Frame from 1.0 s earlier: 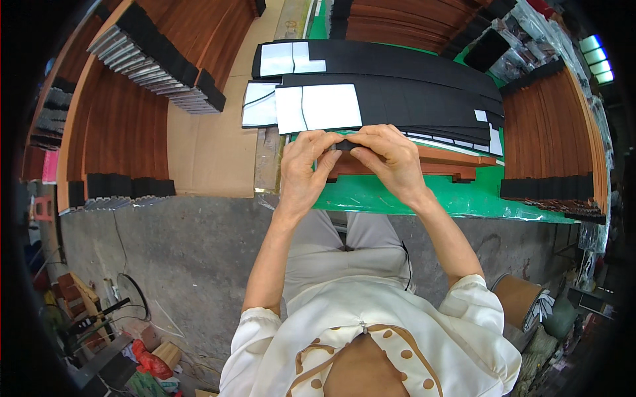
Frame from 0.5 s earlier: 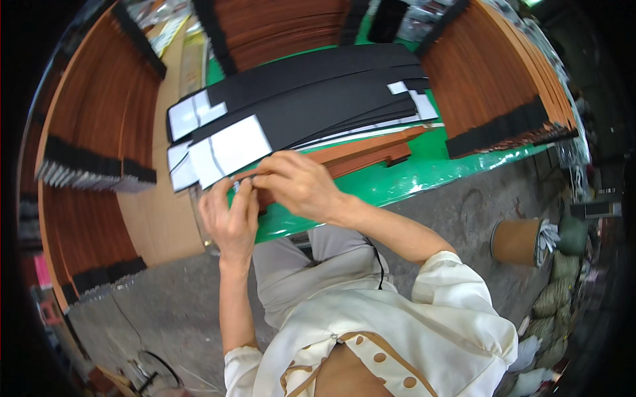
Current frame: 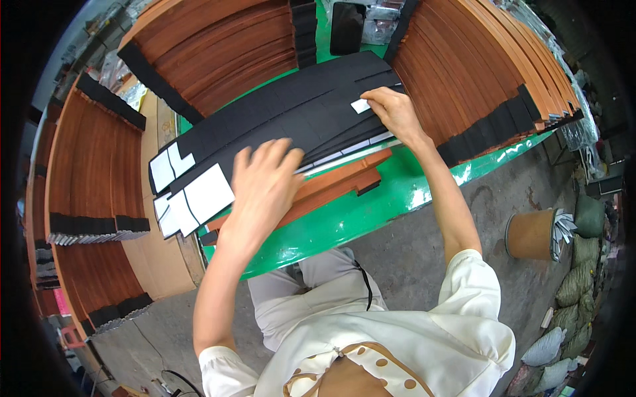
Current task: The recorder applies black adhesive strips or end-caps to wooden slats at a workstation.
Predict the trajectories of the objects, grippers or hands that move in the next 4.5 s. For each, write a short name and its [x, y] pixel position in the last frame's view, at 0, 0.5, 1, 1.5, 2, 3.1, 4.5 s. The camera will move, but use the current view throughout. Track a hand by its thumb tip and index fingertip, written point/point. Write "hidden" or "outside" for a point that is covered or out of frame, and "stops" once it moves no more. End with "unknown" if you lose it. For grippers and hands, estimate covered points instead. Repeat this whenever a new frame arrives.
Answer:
black adhesive foam piece: [356, 96] [351, 103] [352, 85] [372, 146] [374, 157] [367, 159] [374, 148]
left hand: [295, 179]/[295, 154] [346, 149]/[348, 124] [348, 102]/[343, 99] [366, 150]/[362, 137] [364, 170]/[358, 154] [364, 169]/[356, 157] [365, 171]/[374, 156]
right hand: [366, 103]/[362, 96] [356, 107]/[354, 103] [363, 82]/[362, 80] [379, 156]/[374, 139] [386, 158]/[380, 149] [378, 160]/[372, 153] [380, 146]/[376, 140]

